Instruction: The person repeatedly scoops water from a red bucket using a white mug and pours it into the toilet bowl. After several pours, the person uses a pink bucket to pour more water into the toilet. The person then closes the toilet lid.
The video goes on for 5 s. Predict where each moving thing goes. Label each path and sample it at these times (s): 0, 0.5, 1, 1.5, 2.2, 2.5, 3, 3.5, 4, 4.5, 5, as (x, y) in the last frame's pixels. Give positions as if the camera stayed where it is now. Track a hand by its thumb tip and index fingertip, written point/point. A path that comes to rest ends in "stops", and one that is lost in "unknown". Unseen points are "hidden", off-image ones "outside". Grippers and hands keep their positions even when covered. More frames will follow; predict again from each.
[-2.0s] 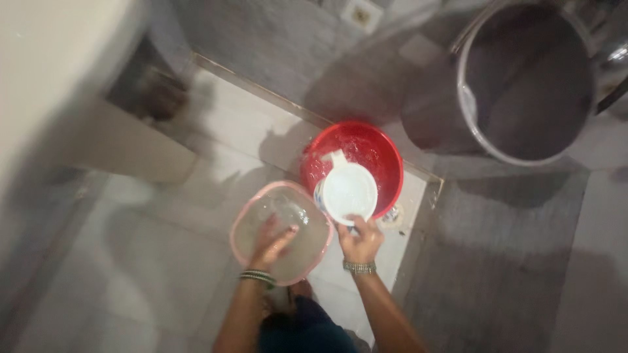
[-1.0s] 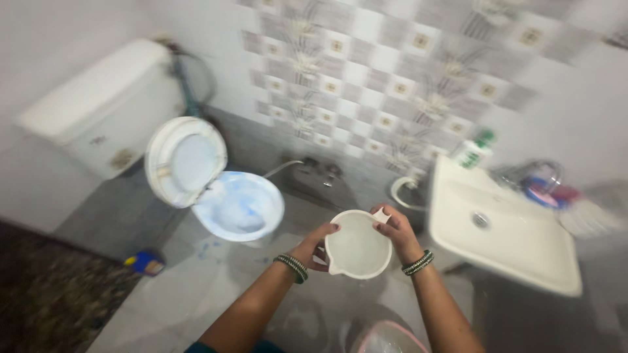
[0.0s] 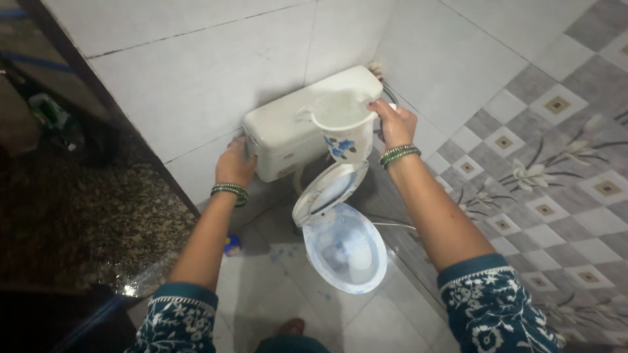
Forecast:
white mug with blue flowers: (345, 126) (323, 95) (342, 57) (376, 43) (339, 69) (295, 79) (326, 70) (332, 51) (313, 98) (343, 116) (425, 155)
left hand: (254, 155)/(242, 138) (250, 144)/(236, 122) (251, 143)/(237, 120) (249, 145)/(237, 133) (253, 141)/(242, 121) (255, 139)/(242, 109) (249, 133)/(243, 121) (240, 125)/(241, 126) (239, 122)/(239, 122) (244, 120)/(242, 122) (276, 130)/(271, 125)
right hand: (372, 105)/(381, 115) (342, 64)/(348, 75) (354, 25)/(363, 36) outside/(408, 14) (344, 32)/(365, 39) (295, 46)/(312, 59) (322, 35)/(345, 37) (328, 29)/(348, 23) (332, 64)/(343, 78) (335, 88)/(355, 88) (457, 187)/(447, 185)

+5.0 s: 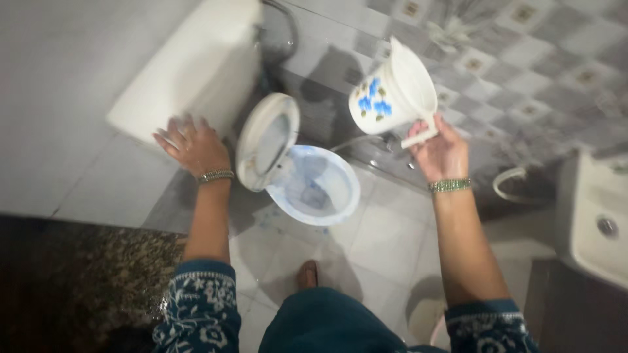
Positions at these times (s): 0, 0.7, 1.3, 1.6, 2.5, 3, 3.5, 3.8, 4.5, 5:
white mug with blue flowers: (392, 92) outside outside outside outside outside (458, 255) (399, 189) (353, 148) (319, 135)
white toilet seat ring: (272, 143) (272, 143) (272, 143) (272, 143) (272, 143) (272, 143) (272, 143) (283, 150) (282, 166) (293, 186)
left hand: (215, 130)/(206, 127) (465, 307)/(467, 299) outside outside outside/(471, 352) (410, 302)/(406, 288) (306, 229)/(298, 219) (278, 167)/(268, 157) (284, 172)/(278, 171) (320, 209)/(298, 186)
right hand: (439, 116)/(427, 117) outside outside outside outside outside (484, 276)/(475, 283) (425, 207)/(413, 210) (378, 158)/(368, 164) (333, 129)/(333, 140)

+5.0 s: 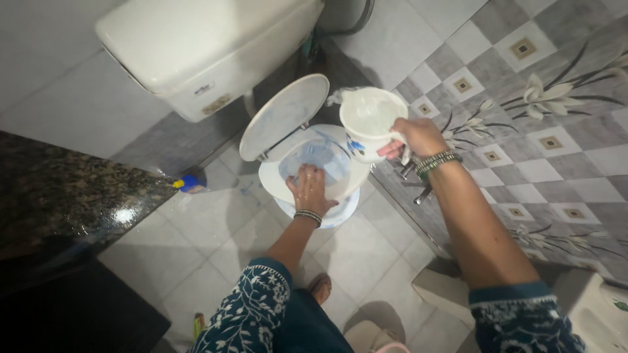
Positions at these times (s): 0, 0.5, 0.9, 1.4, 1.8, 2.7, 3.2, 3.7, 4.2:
white mug with blue flowers: (373, 124) (320, 115) (337, 96) (326, 98) (310, 98) (330, 123) (414, 180) (412, 211) (366, 141)
white toilet seat ring: (315, 166) (315, 167) (315, 165) (313, 159) (311, 156) (315, 164) (323, 172) (322, 171) (318, 179)
left hand: (337, 206)/(322, 171) (337, 213)/(330, 186) (333, 203)/(326, 181) (330, 194)/(314, 167) (328, 188)/(312, 163) (328, 190)/(320, 171) (340, 219)/(343, 182) (344, 219)/(351, 192) (299, 170)/(292, 158)
right hand: (395, 124)/(387, 136) (338, 106)/(338, 120) (355, 79)/(356, 92) (339, 79)/(343, 91) (322, 70)/(323, 82) (353, 117)/(350, 125) (434, 192)/(427, 196) (427, 219)/(423, 227) (371, 128)/(373, 139)

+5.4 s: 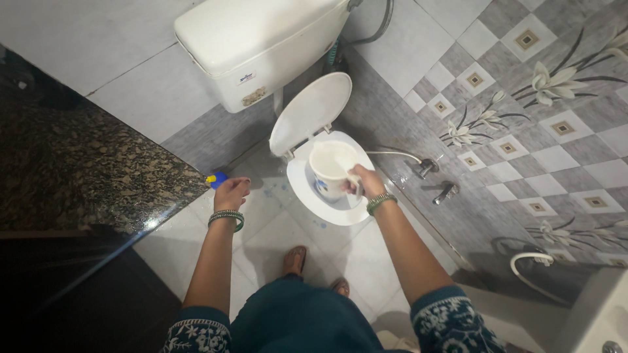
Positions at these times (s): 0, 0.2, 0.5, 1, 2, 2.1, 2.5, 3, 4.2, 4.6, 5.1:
white mug with blue flowers: (333, 169) (337, 187) (334, 133) (410, 187) outside outside outside (359, 351) outside (399, 318) (317, 196)
left hand: (247, 181)/(247, 181) (248, 178)/(248, 178) (250, 175)/(250, 175) (281, 170)/(281, 169) (409, 334)/(408, 330) (403, 337)/(401, 333) (363, 311)/(362, 307) (350, 301)/(350, 298) (349, 258)/(344, 253) (277, 248)/(271, 244) (245, 266)/(242, 264)
right hand: (351, 168)/(346, 173) (346, 169)/(344, 176) (347, 103)/(342, 107) (430, 190)/(422, 193) outside outside outside (353, 352)/outside outside (422, 337)/(410, 337) (330, 187)/(331, 199)

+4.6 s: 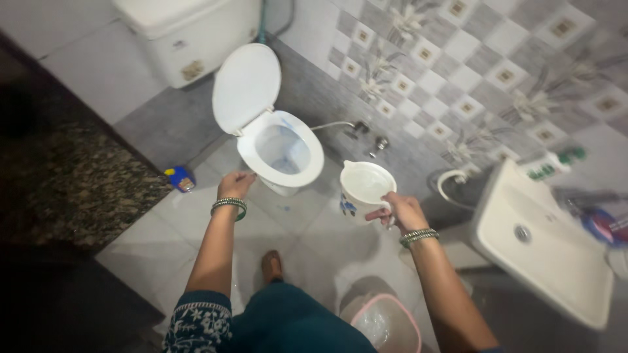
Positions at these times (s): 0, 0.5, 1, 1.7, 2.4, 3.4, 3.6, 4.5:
white mug with blue flowers: (366, 190) (281, 121) (266, 122) (255, 112) (283, 95) (303, 120) (284, 106) (362, 187)
left hand: (254, 175)/(248, 176) (228, 196)/(224, 199) (204, 198)/(203, 203) (192, 192)/(192, 197) (209, 188)/(208, 192) (209, 191)/(208, 195) (210, 191)/(208, 196) (239, 194)/(235, 196)
right hand: (385, 195)/(377, 203) (290, 109)/(293, 122) (272, 108)/(277, 120) (264, 100)/(264, 111) (290, 83)/(291, 92) (299, 98)/(302, 108) (272, 80)/(277, 92) (373, 202)/(372, 210)

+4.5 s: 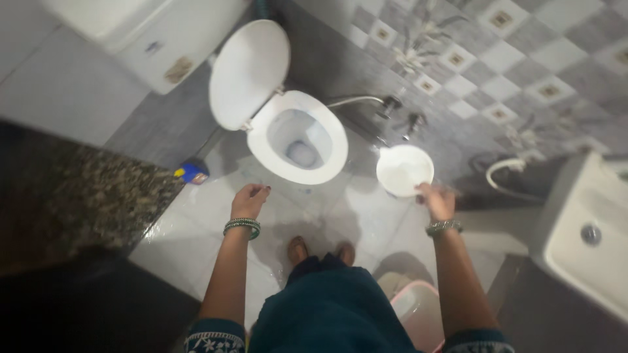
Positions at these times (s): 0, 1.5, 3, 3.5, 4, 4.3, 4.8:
white mug with blue flowers: (404, 170) (386, 306) (417, 287) (397, 225) (365, 187) (338, 164) (321, 152)
left hand: (268, 189)/(265, 190) (374, 274)/(375, 267) (345, 238)/(340, 235) (252, 230)/(251, 227) (228, 241)/(227, 239) (226, 243)/(225, 241) (224, 245)/(224, 244)
right hand: (418, 186)/(417, 194) (374, 308)/(379, 313) (433, 308)/(426, 311) (419, 226)/(413, 232) (376, 176)/(376, 180) (347, 150)/(348, 154) (326, 136)/(327, 137)

